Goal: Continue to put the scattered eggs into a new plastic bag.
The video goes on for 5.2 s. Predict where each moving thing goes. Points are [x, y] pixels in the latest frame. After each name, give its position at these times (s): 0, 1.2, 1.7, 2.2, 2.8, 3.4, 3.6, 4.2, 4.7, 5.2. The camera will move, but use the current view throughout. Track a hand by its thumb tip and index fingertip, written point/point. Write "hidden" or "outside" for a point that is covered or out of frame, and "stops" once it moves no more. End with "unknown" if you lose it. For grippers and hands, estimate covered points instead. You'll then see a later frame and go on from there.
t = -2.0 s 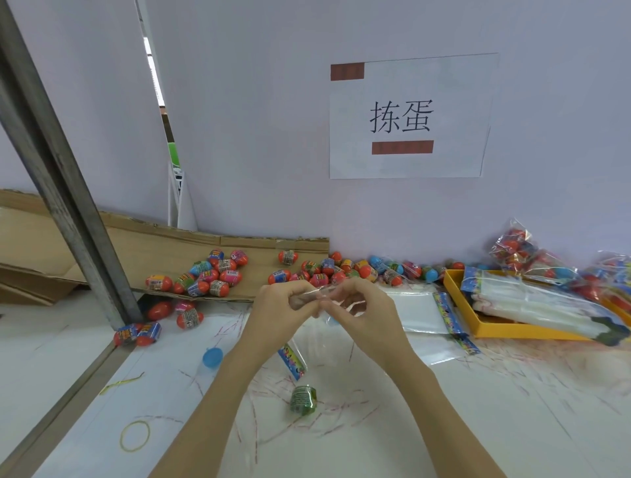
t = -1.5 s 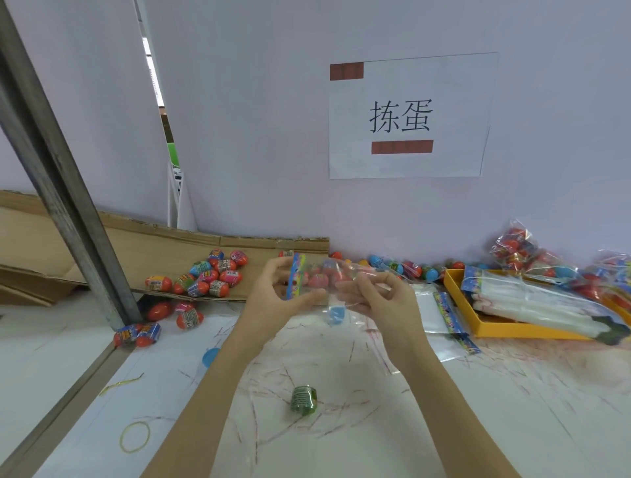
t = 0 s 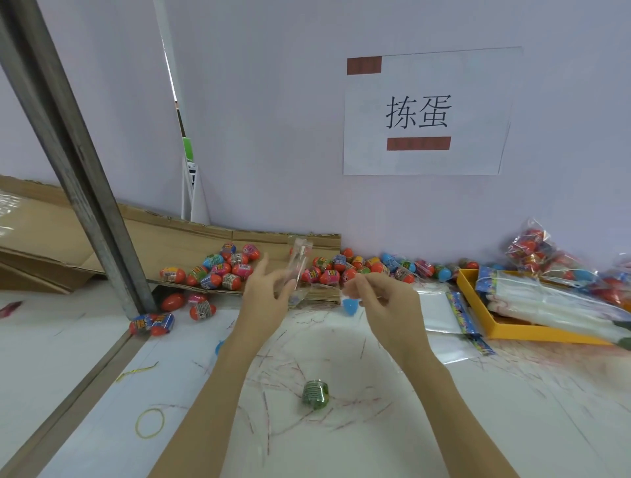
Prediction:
clear plastic bag with blue header: [295, 273] [315, 284] [326, 302] [326, 300] [314, 315] [295, 295] [302, 302] [318, 297] stops
red toy egg with blue wrapper: hidden [356, 278] [341, 278] [323, 293] [306, 296] [288, 311] [296, 317] hidden hidden hidden
red toy egg with pink wrapper: hidden hidden hidden hidden hidden [328, 279] [318, 274] [340, 259] [339, 266] [340, 266]
left hand: [293, 282]/[297, 274] [328, 285]/[333, 282] [345, 305]/[341, 297] [346, 297]/[338, 291] [319, 296]/[325, 296] [305, 274]/[299, 275] [321, 290]/[306, 272] [327, 299]/[326, 268] [326, 292]/[332, 268] [325, 275]/[316, 293]
right hand: [360, 277]/[347, 285] [365, 277]/[364, 265] [351, 281]/[348, 269] [340, 285]/[333, 282] [317, 297]/[307, 295] [344, 288]/[322, 264] [332, 282]/[328, 265] [340, 267]/[341, 252] [342, 274]/[337, 259] [339, 270]/[339, 258]

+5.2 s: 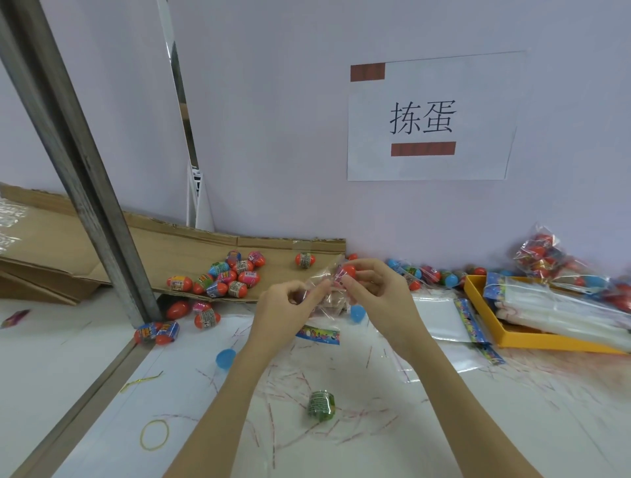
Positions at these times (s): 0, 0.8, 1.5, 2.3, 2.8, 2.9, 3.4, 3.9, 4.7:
clear plastic bag with blue header: [325, 301] [309, 276] [310, 277] [295, 282] [322, 287] [322, 287] [326, 294] [323, 292] [326, 300]
red toy egg with blue wrapper: hidden [300, 266] [289, 277] [277, 288] [306, 297] [308, 298] hidden hidden hidden
red toy egg with pink wrapper: [345, 273] [338, 275] [320, 279] [296, 284] hidden hidden hidden hidden hidden
red toy egg with pink wrapper: hidden hidden hidden hidden [373, 268] [363, 263] [350, 266] [339, 274] [331, 286]
left hand: [331, 283]/[321, 300] [320, 272]/[327, 273] [315, 258]/[334, 262] [310, 288]/[296, 278] [336, 303]/[324, 287] [338, 304]/[325, 287] [344, 305]/[334, 280] [345, 303]/[335, 275] [333, 288]/[334, 274]
right hand: [345, 277]/[345, 265] [334, 280]/[341, 267] [334, 285]/[326, 269] [388, 294]/[371, 281] [376, 271]/[377, 259] [366, 266]/[374, 249] [355, 271]/[351, 257] [342, 277]/[346, 262] [338, 282]/[337, 276]

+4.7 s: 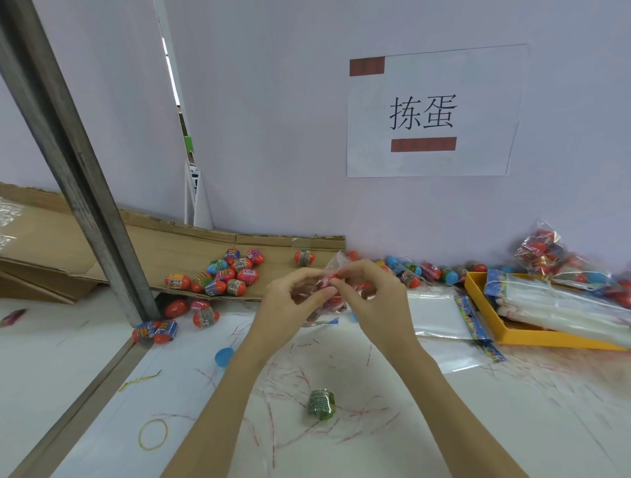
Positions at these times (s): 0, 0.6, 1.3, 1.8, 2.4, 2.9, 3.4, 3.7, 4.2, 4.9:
clear plastic bag with blue header: [325, 299] [288, 295] [315, 284] [317, 289] [321, 298] [318, 315] [305, 294] [309, 294] [301, 286] [328, 311]
red toy egg with pink wrapper: [330, 284] [280, 286] hidden hidden hidden hidden hidden hidden hidden hidden
red toy egg with pink wrapper: hidden [319, 288] [350, 258] [335, 271] [320, 283] [330, 308] [312, 280] [319, 281] [302, 270] [337, 300]
left hand: [333, 286]/[333, 272] [265, 262]/[286, 275] [333, 294]/[322, 272] [337, 294]/[328, 265] [334, 286]/[327, 266] [330, 282]/[326, 284] [297, 267]/[298, 267] [306, 267]/[305, 266] [284, 263]/[289, 261] [305, 269]/[317, 271]
right hand: [337, 280]/[336, 274] [322, 306]/[308, 292] [346, 267]/[353, 252] [341, 280]/[339, 259] [345, 278]/[337, 262] [338, 288]/[336, 288] [310, 293]/[308, 294] [319, 291]/[318, 304] [320, 290]/[317, 293] [348, 275]/[335, 280]

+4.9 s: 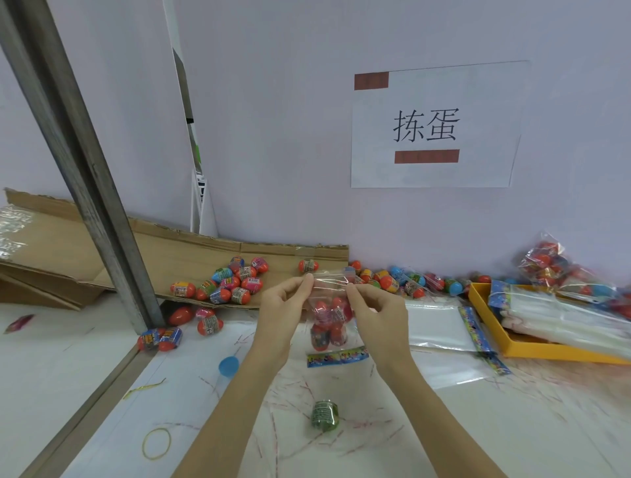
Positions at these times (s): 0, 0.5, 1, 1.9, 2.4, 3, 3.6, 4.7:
clear plastic bag with blue header: [331, 320] [339, 332] [341, 341] [342, 346] [343, 346] [305, 319] [322, 322] [331, 327]
red toy egg with blue wrapper: [319, 337] [331, 346] [335, 349] [335, 354] [335, 355] [321, 345] [307, 335] [317, 338]
red toy egg with pink wrapper: [340, 309] hidden hidden hidden hidden [316, 313] [335, 314] [345, 318]
left hand: [309, 278]/[321, 280] [325, 287]/[330, 285] [335, 299]/[344, 292] [337, 298]/[343, 294] [335, 297]/[339, 299] [285, 275]/[289, 273] [299, 280]/[303, 276] [308, 298]/[309, 289]
right hand: [352, 285]/[339, 290] [348, 287]/[353, 279] [345, 292]/[341, 289] [340, 297]/[343, 296] [341, 299]/[348, 299] [403, 307]/[406, 304] [367, 302]/[360, 292] [363, 297]/[358, 291]

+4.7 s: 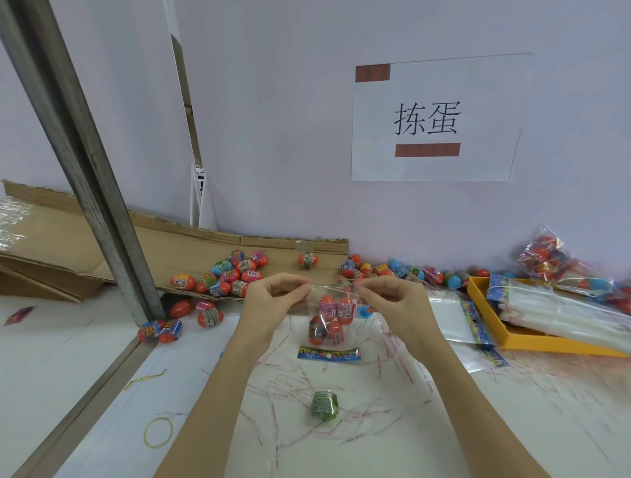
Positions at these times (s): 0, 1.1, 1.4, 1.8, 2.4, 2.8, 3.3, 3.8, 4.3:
clear plastic bag with blue header: [331, 319] [315, 311] [318, 309] [318, 311] [332, 317] [330, 327] [331, 308] [339, 306] [338, 305]
red toy egg with blue wrapper: [317, 330] [298, 320] [301, 318] [302, 319] [319, 330] [318, 341] [336, 323] [349, 320] [351, 318]
red toy egg with pink wrapper: [334, 332] [315, 322] [318, 321] [319, 321] [337, 327] [336, 333] hidden hidden hidden
red toy egg with pink wrapper: [345, 310] [329, 303] [332, 303] [334, 302] hidden hidden hidden hidden hidden
left hand: [308, 291]/[309, 282] [300, 286]/[298, 272] [303, 286]/[303, 272] [305, 286]/[304, 273] [308, 291]/[313, 272] [325, 288]/[327, 288] [309, 278]/[312, 278] [315, 285]/[317, 285] [311, 287]/[315, 291]
right hand: [363, 290]/[358, 284] [383, 290]/[369, 279] [360, 288]/[358, 296] [348, 284]/[341, 293] [345, 289]/[346, 293] [342, 288]/[335, 289] [347, 285]/[345, 295] [360, 276]/[353, 293] [361, 274]/[358, 287]

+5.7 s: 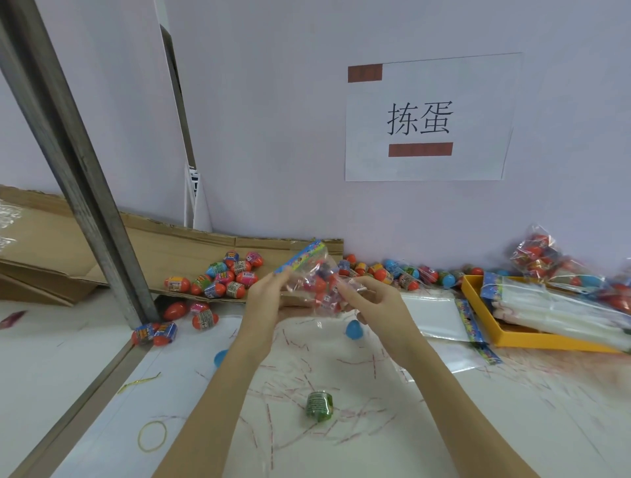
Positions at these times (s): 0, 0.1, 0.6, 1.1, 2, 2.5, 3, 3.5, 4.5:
clear plastic bag with blue header: [315, 280] [313, 294] [311, 292] [321, 289] [339, 324] [305, 307] [320, 309] [324, 313] [310, 284]
left hand: [295, 267]/[306, 277] [289, 257]/[302, 274] [286, 258]/[294, 264] [294, 264]/[302, 270] [319, 282]/[324, 287] [294, 268]/[293, 266] [300, 267]/[299, 268] [310, 275]/[314, 280] [275, 258]/[279, 258]
right hand: [341, 281]/[336, 287] [334, 291]/[332, 298] [344, 280]/[338, 279] [354, 265]/[344, 293] [349, 290]/[351, 304] [360, 268]/[352, 270] [344, 277]/[337, 289] [338, 282]/[330, 293] [325, 294]/[325, 303]

